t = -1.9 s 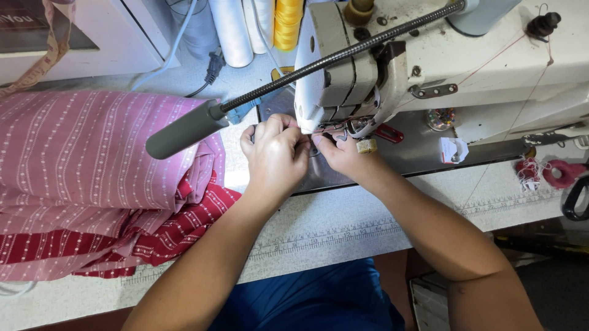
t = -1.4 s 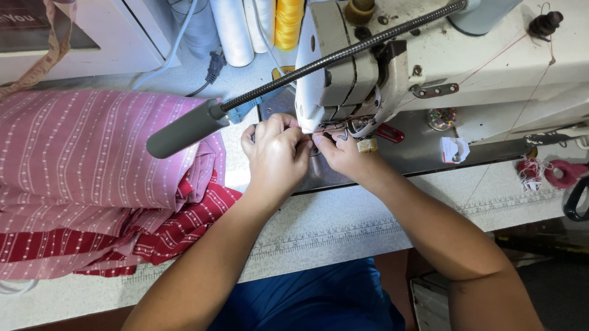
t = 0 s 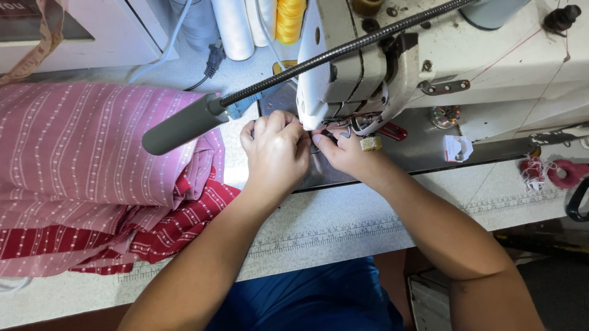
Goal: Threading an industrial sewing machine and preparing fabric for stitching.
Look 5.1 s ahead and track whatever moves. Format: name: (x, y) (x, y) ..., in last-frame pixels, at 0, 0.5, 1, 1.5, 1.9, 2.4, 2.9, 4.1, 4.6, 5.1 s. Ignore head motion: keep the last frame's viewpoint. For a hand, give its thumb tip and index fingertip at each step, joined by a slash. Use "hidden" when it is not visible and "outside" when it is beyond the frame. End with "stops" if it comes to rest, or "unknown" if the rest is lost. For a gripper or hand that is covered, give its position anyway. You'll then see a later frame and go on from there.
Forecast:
right hand: (312, 129)/(315, 128) (315, 132)/(313, 133) (315, 135)/(313, 138) (314, 135)/(313, 138) (314, 136)/(312, 138) (314, 136)/(313, 137) (314, 136)/(313, 140) (313, 132)/(312, 136) stops

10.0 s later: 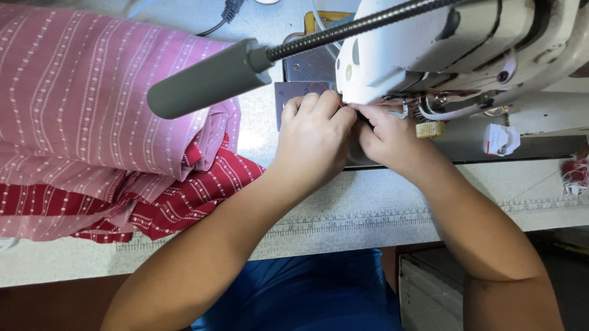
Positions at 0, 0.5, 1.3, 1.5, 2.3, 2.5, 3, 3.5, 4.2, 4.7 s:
left hand: (343, 123)/(349, 118) (343, 124)/(350, 117) (342, 125)/(351, 119) (342, 124)/(350, 118) (343, 122)/(346, 124) (344, 123)/(347, 124) (344, 122)/(346, 125) (347, 125)/(348, 126) (350, 128)/(346, 131) (349, 130)/(346, 132)
right hand: (344, 109)/(335, 103) (348, 110)/(340, 111) (352, 111)/(346, 118) (353, 112)/(347, 117) (351, 115)/(346, 117) (348, 112)/(344, 114) (348, 118)/(344, 114) (354, 114)/(342, 113) (368, 126)/(345, 112) (364, 124)/(343, 111)

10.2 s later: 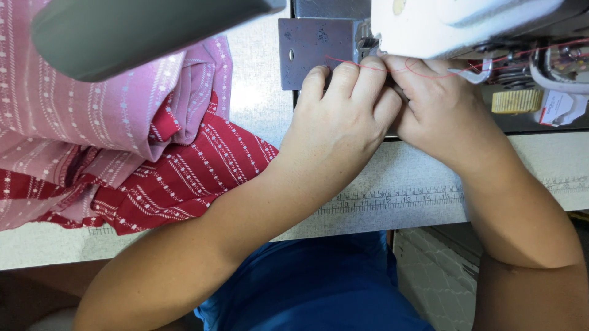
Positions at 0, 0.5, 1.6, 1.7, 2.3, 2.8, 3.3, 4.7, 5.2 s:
red sewing thread: (387, 69) (382, 82) (391, 109) (395, 110) (370, 89) (352, 77) (362, 96) (372, 40) (374, 38)
left hand: (382, 100)/(389, 84) (382, 126)/(387, 100) (397, 162)/(398, 169) (390, 164)/(402, 159) (317, 140)/(311, 130) (305, 84)/(300, 80) (331, 111)/(360, 103) (361, 47)/(357, 43) (364, 42)/(358, 41)
right hand: (396, 96)/(376, 56) (385, 90)/(376, 75) (387, 103)/(377, 98) (383, 102)/(380, 99) (402, 82)/(396, 77) (371, 113)/(365, 103) (355, 119)/(361, 126) (386, 42)/(390, 56) (387, 30)/(389, 47)

